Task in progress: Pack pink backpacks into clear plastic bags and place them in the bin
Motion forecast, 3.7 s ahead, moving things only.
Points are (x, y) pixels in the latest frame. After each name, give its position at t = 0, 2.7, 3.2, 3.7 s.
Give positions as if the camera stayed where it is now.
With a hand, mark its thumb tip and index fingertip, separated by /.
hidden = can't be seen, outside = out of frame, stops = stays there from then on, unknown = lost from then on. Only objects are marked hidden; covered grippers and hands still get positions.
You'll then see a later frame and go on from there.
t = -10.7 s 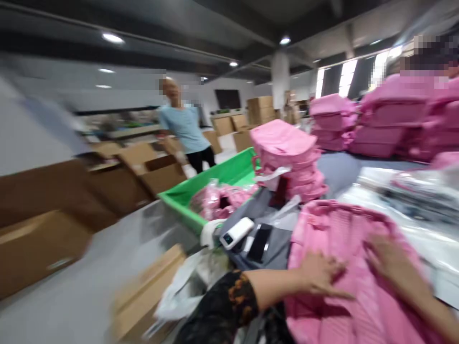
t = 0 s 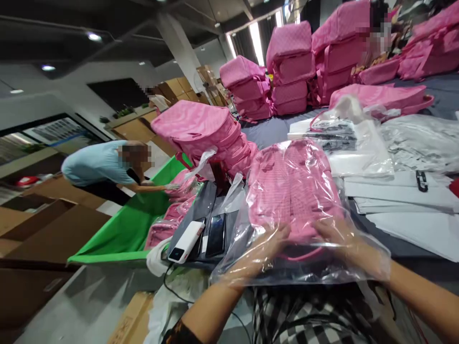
pink backpack: (294, 196) (290, 174) stops

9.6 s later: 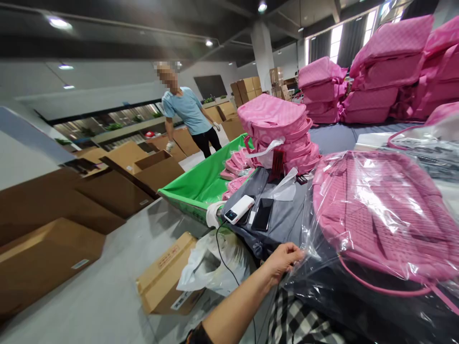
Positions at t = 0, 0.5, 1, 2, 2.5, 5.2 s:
clear plastic bag: (380, 239) (377, 242) (374, 240) (378, 230) (380, 227) (379, 226)
left hand: (308, 254)/(299, 257) (288, 244)/(284, 240) (275, 261)/(288, 260) (364, 279)/(349, 259) (362, 247)/(348, 251) (356, 249)/(348, 250)

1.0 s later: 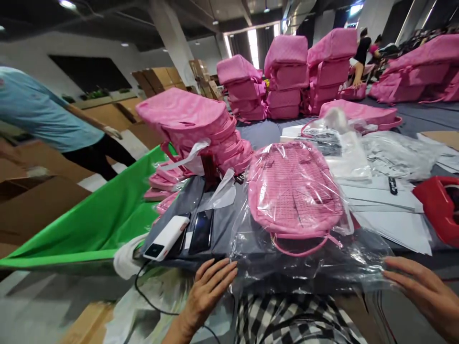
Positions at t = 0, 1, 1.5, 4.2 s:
clear plastic bag: (300, 215) (299, 207) (300, 203) (297, 204)
left hand: (222, 277)/(234, 269) (296, 252)/(284, 240) (291, 226)/(283, 234) (288, 229)/(283, 233)

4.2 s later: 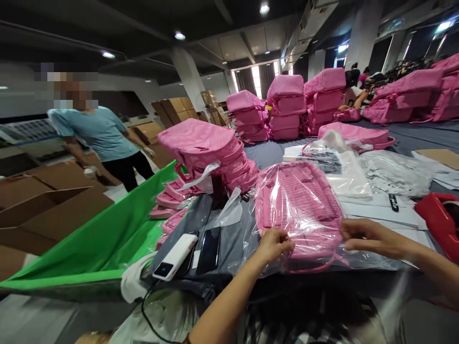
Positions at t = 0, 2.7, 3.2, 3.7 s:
clear plastic bag: (301, 220) (300, 208) (305, 216) (299, 216)
left hand: (294, 245)/(289, 249) (277, 245)/(274, 243) (275, 244)/(272, 245) (274, 241)/(272, 245)

